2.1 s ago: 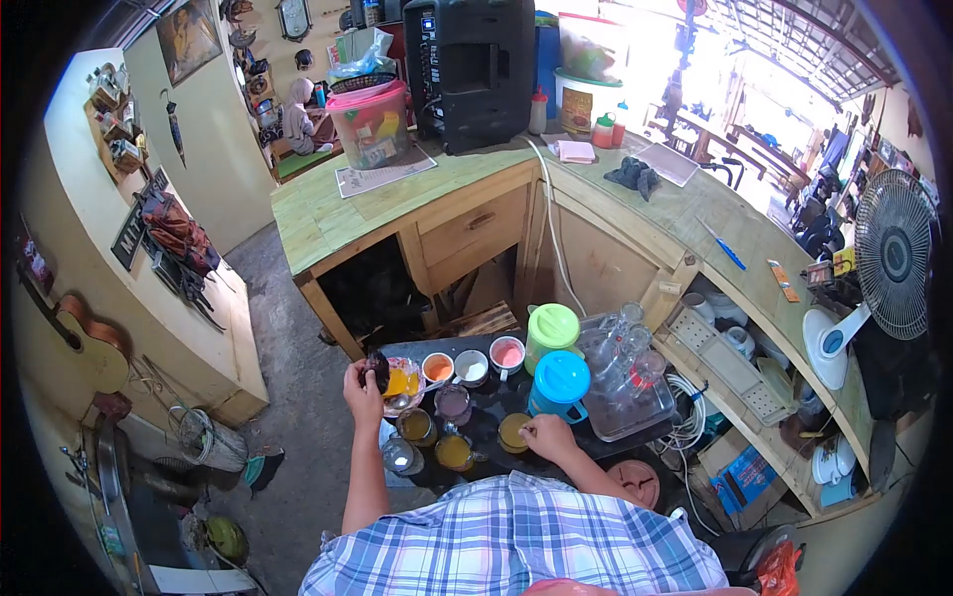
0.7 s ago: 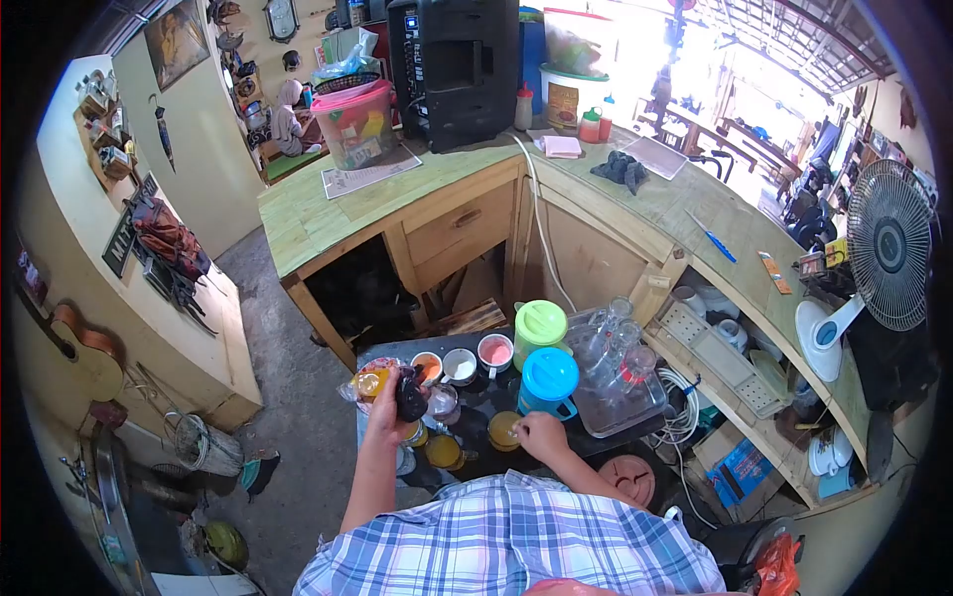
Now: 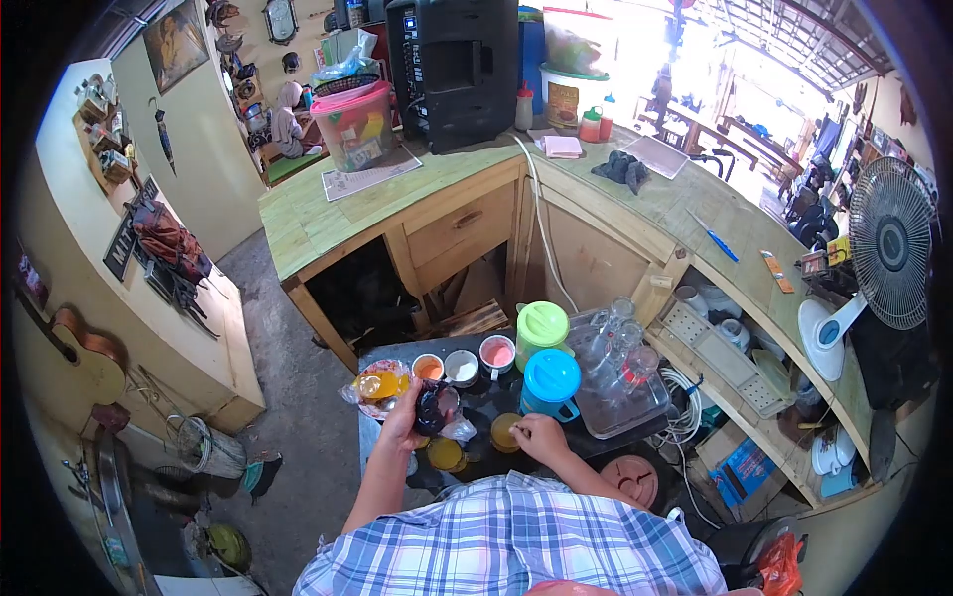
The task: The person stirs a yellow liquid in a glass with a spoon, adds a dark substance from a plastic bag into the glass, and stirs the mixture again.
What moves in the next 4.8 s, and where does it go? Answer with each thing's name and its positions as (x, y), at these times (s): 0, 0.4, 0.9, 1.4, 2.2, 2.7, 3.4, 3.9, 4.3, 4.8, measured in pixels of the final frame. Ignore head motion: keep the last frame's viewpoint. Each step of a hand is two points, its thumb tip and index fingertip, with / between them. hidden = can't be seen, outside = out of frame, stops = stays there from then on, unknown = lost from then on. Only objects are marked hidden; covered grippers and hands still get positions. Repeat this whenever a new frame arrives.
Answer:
plastic bag of dark substance: (435, 407) (432, 409) (440, 409) (445, 397) (445, 386) (473, 393) (469, 396) (463, 394) (462, 395) (463, 407)
metal spoon: (511, 431) (511, 427) (514, 431) (529, 424) (535, 401) (536, 398) (529, 403) (524, 402) (515, 401) (515, 396)
left hand: (412, 374)/(434, 383) (419, 376)/(435, 382) (432, 377)/(439, 384) (452, 389)/(442, 375) (464, 388)/(457, 374) (490, 399)/(487, 389) (487, 406)/(478, 394) (480, 403)/(469, 391) (474, 399)/(463, 389) (481, 411)/(471, 402)
right hand: (513, 428)/(518, 427) (514, 423)/(518, 422) (520, 429)/(522, 428) (546, 423)/(541, 421) (590, 398)/(586, 387) (590, 402)/(589, 393) (582, 405)/(581, 400) (574, 406)/(573, 403) (559, 409)/(557, 408) (546, 414)/(546, 409)

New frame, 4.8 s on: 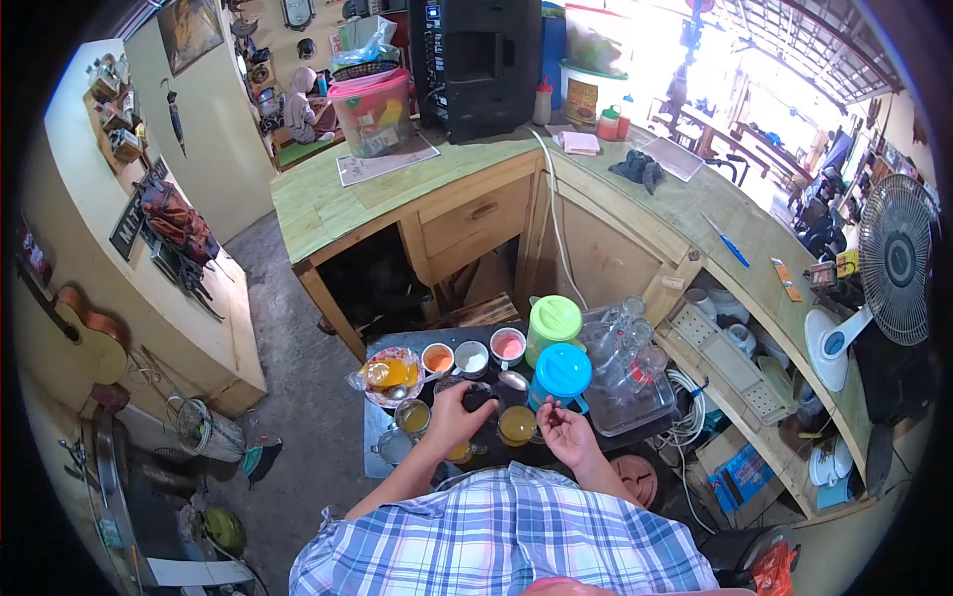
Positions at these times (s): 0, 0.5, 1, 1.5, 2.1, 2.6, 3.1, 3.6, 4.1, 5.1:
plastic bag of dark substance: (476, 398) (393, 361) (397, 373) (409, 384) (409, 384) (409, 384) (409, 384) (409, 384) (403, 377) (402, 381)
metal spoon: (527, 389) (536, 399) (526, 384) (553, 416) (555, 435) (552, 431) (553, 429) (554, 423) (539, 420) (521, 433)
left hand: (494, 403)/(484, 393) (397, 363)/(393, 352) (407, 369)/(402, 359) (481, 408)/(484, 395) (493, 423)/(504, 405) (496, 425)/(506, 403) (443, 385)/(445, 368) (371, 386)/(361, 374) (413, 390)/(407, 380) (408, 395)/(398, 387)
right hand: (557, 409)/(557, 404) (562, 409)/(560, 404) (544, 421)/(538, 409) (567, 439)/(557, 430) (575, 445)/(567, 441) (571, 438)/(564, 437) (573, 436)/(567, 435) (569, 435)/(564, 432) (548, 434)/(547, 429) (526, 450)/(526, 443)

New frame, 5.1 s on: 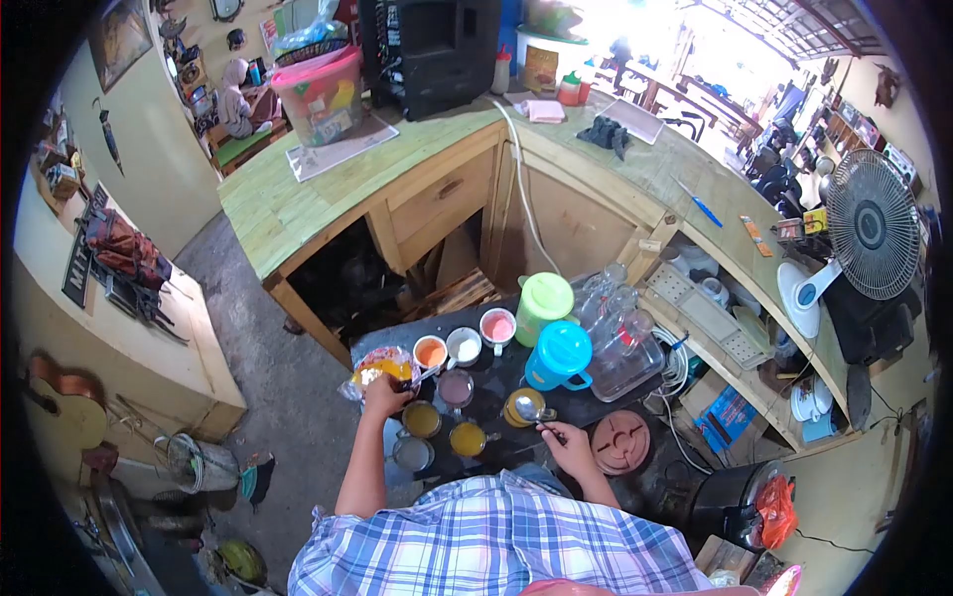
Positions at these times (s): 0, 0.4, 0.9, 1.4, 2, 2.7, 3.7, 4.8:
plastic bag of dark substance: (405, 386) (399, 388) (411, 378) (461, 333) (489, 389) (481, 396) stops
metal spoon: (536, 417) (557, 400) (571, 380) (567, 364) (528, 376) (517, 383) (513, 388) (510, 388)
left hand: (409, 396)/(396, 389) (398, 391)/(393, 389) (390, 373)/(386, 372) (412, 338)/(426, 331) (489, 385)/(487, 374) (488, 386)/(486, 387) (484, 386)/(486, 390) (482, 386)/(478, 391)
right hand: (545, 432)/(543, 425) (568, 413)/(563, 406) (584, 394)/(576, 388) (577, 383)/(567, 378) (544, 390)/(538, 387) (534, 394)/(533, 388) (530, 396)/(528, 392) (525, 397)/(523, 392)

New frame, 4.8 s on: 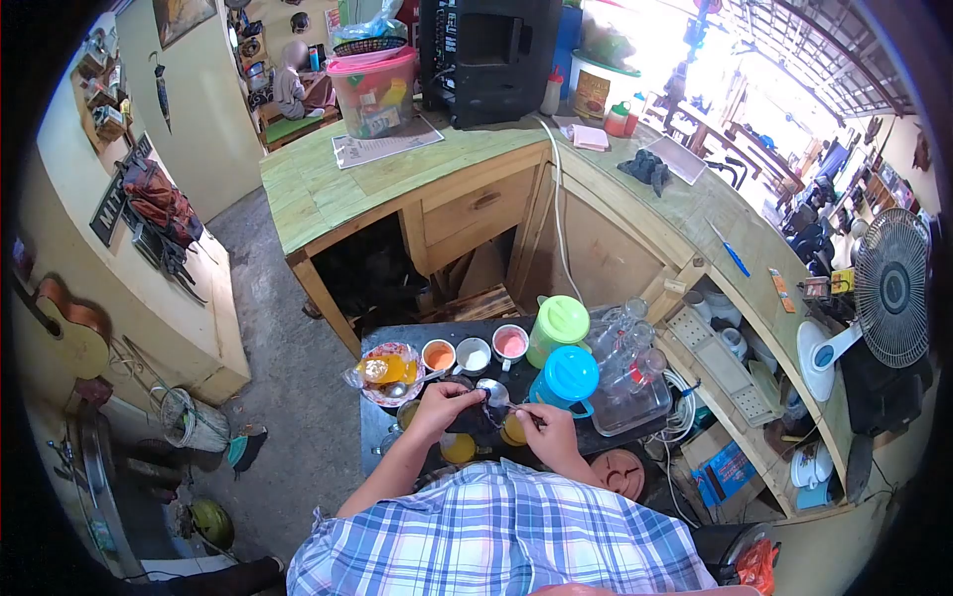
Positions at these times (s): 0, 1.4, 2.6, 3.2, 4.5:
plastic bag of dark substance: (471, 402) (404, 367) (426, 384) (408, 383) (408, 383)
metal spoon: (508, 402) (529, 402) (543, 429) stops
left hand: (481, 396)/(476, 400) (402, 372)/(402, 360) (437, 391)/(434, 361) (487, 420)/(493, 389) (530, 436)/(528, 389)
right hand: (521, 414)/(521, 409) (540, 414)/(530, 415) (534, 444)/(550, 440) (546, 444)/(558, 443) (559, 432)/(558, 429)

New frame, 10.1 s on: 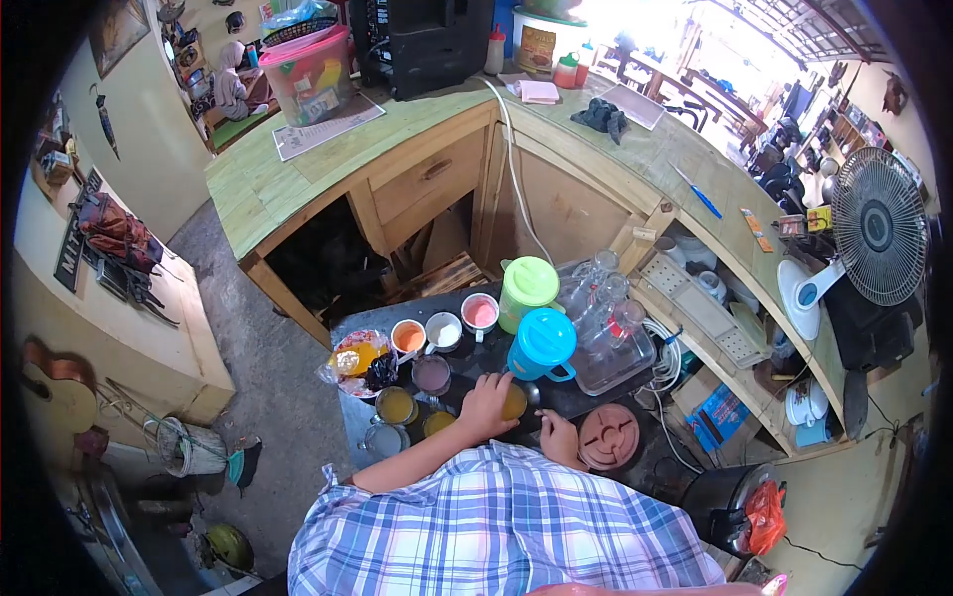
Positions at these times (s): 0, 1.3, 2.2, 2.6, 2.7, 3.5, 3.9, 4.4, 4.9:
metal spoon: (536, 402) (536, 404) (534, 410) (533, 410) (531, 409) (526, 398) (517, 389) (519, 432) (521, 426)
left hand: (515, 423)/(512, 375) (511, 425)/(518, 374) (506, 425)/(509, 374) (498, 423)/(511, 368) (503, 418)/(500, 363) (500, 420)/(513, 364) (491, 388)/(486, 348) (496, 391)/(492, 357) (494, 391)/(492, 360)
right hand: (545, 417)/(540, 412) (545, 416)/(542, 411) (543, 423)/(537, 422) (541, 423)/(537, 422) (539, 421)/(535, 420) (536, 399)/(531, 399) (530, 401)/(525, 402) (531, 437)/(529, 445) (534, 429)/(532, 437)

